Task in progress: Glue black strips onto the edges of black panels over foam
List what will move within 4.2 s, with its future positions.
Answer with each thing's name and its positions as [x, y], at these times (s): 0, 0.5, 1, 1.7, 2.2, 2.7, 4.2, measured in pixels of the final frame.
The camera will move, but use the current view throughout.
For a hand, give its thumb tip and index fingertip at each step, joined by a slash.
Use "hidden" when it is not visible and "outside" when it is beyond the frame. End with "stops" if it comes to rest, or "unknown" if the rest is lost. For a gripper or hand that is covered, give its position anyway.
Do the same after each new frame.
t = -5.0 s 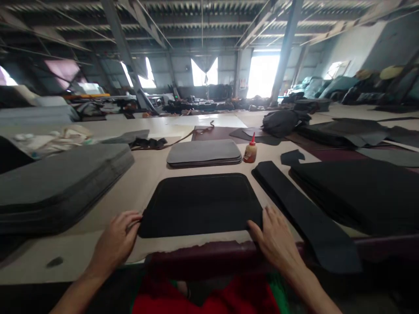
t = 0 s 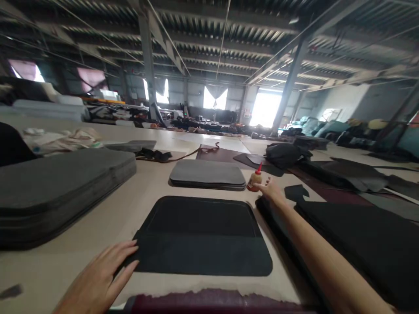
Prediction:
glue bottle with red nozzle: [255, 181] [246, 181] [234, 183] [168, 252] [155, 252] [152, 249] [186, 240]

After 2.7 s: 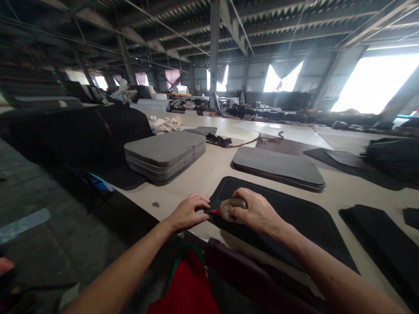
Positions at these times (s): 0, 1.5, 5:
glue bottle with red nozzle: [231, 209] [261, 214] [352, 182]
left hand: [208, 217]/[211, 210] [209, 216]/[210, 209] [208, 209]/[206, 203]
right hand: [235, 209]/[234, 203] [263, 210]/[260, 205] [389, 217]/[386, 213]

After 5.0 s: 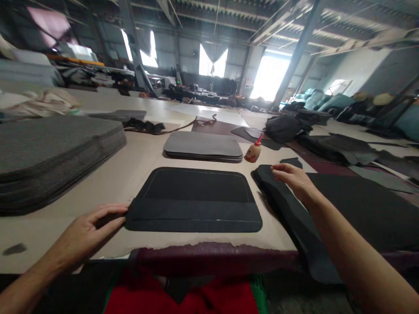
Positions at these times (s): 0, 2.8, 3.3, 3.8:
gray foam sheet: [46, 144] [39, 135] [40, 134] [30, 135]
left hand: [125, 220]/[126, 212] outside outside outside

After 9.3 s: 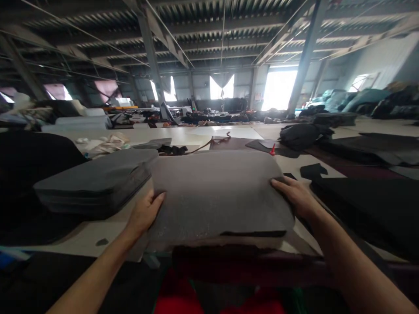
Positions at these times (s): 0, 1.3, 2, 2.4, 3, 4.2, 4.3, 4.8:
gray foam sheet: [217, 195] [220, 206] [231, 205] [230, 205] [231, 208] [220, 206] stops
left hand: [166, 192]/[166, 189] [180, 196]/[176, 199] [181, 197]/[178, 203] [180, 193]/[178, 198] [181, 198]/[179, 201] [216, 207]/[214, 195] [216, 207]/[213, 194] [219, 212]/[213, 194]
right hand: [270, 180]/[268, 183] [264, 197]/[269, 199] [263, 200]/[269, 201] [263, 201]/[270, 201] [265, 201]/[270, 201] [218, 202]/[224, 190] [226, 201]/[236, 189] [244, 197]/[254, 185]

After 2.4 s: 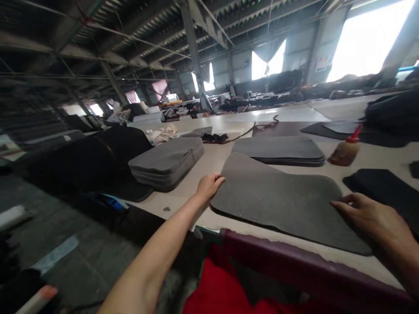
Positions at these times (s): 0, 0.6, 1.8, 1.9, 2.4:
gray foam sheet: [280, 199] [281, 203] [268, 198] stops
left hand: [224, 179]/[222, 183] [224, 184]/[222, 187] [262, 199]/[259, 185] [262, 198]/[258, 184] [266, 204]/[258, 185]
right hand: [330, 202]/[341, 203] [333, 202]/[340, 203] [265, 194]/[272, 182] [275, 194]/[287, 182] [299, 193]/[316, 180]

